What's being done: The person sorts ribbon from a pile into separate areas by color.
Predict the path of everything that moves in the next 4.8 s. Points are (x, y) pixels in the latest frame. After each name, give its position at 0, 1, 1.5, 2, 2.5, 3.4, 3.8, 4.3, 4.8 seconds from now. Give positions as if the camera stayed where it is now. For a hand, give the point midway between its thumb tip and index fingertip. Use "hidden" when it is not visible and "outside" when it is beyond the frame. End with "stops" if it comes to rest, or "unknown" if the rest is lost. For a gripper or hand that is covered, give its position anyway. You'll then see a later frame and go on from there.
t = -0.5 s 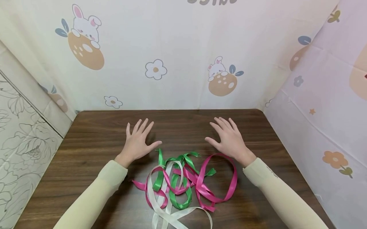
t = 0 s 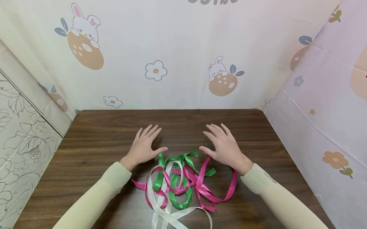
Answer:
green satin ribbon: (181, 158) (181, 158) (181, 158) (181, 158) (184, 157) (187, 155) (188, 150) (190, 145) (190, 137)
left hand: (169, 139) (177, 148) (180, 153) (183, 155) (186, 157) (191, 160) (188, 155) (187, 147) (185, 140)
right hand: (208, 141) (194, 160) (193, 162) (193, 162) (196, 158) (199, 153) (202, 148) (208, 144) (214, 136)

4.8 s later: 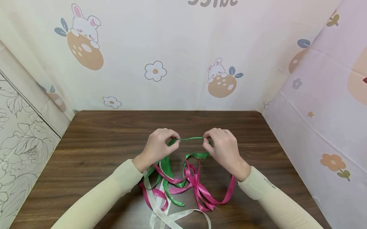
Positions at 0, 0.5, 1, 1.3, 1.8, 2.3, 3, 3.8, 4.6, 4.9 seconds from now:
green satin ribbon: (189, 139) (186, 134) (183, 132) (183, 129) (181, 125) (180, 123) (179, 120) (180, 118) stops
left hand: (184, 141) (174, 137) (163, 135) (157, 132) (144, 127) (134, 125) (127, 122) (123, 116) (120, 114) (118, 115)
right hand: (213, 138) (221, 132) (229, 128) (234, 125) (242, 123) (245, 122) (247, 120) (247, 118) (252, 113) (251, 114)

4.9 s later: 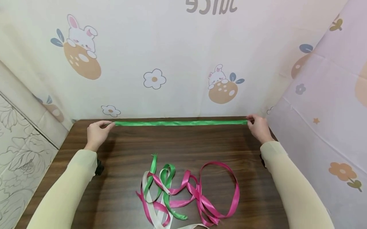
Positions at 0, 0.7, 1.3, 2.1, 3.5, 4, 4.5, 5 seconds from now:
left hand: (117, 123) (118, 124) (122, 127) (118, 126) (132, 126) (142, 132) (152, 139) (160, 148)
right hand: (254, 120) (248, 122) (244, 124) (248, 123) (243, 121) (233, 124) (215, 134) (203, 143)

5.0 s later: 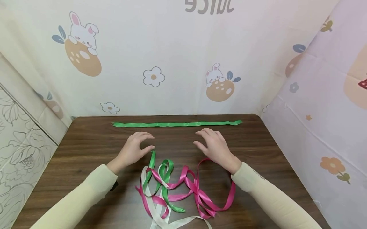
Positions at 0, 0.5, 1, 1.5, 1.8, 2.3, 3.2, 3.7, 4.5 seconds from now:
green satin ribbon: (167, 162) (167, 162) (167, 162) (167, 162) (167, 162) (170, 162) (172, 157) (175, 149) (176, 143)
left hand: (159, 144) (164, 152) (167, 157) (169, 160) (171, 162) (172, 164) (171, 162) (172, 152) (167, 146)
right hand: (201, 139) (195, 146) (187, 152) (182, 155) (179, 158) (176, 163) (184, 158) (190, 148) (202, 138)

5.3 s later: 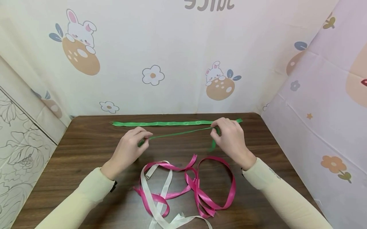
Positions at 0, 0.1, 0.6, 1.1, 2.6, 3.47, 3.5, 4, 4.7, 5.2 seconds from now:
left hand: (154, 138) (153, 138) (148, 139) (138, 141) (122, 127) (128, 126) stops
right hand: (221, 128) (223, 128) (236, 125) (245, 124) (248, 125) (238, 124) stops

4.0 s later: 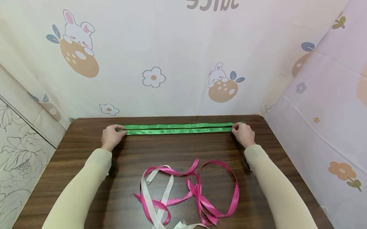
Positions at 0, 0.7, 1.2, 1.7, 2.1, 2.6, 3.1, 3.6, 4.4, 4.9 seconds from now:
left hand: (130, 131) (130, 130) (128, 129) (122, 128) (123, 131) (136, 142) (149, 154) (157, 162) (162, 169) (163, 171)
right hand: (239, 129) (238, 129) (239, 128) (245, 125) (248, 127) (241, 136) (227, 146) (214, 155) (197, 167) (191, 169)

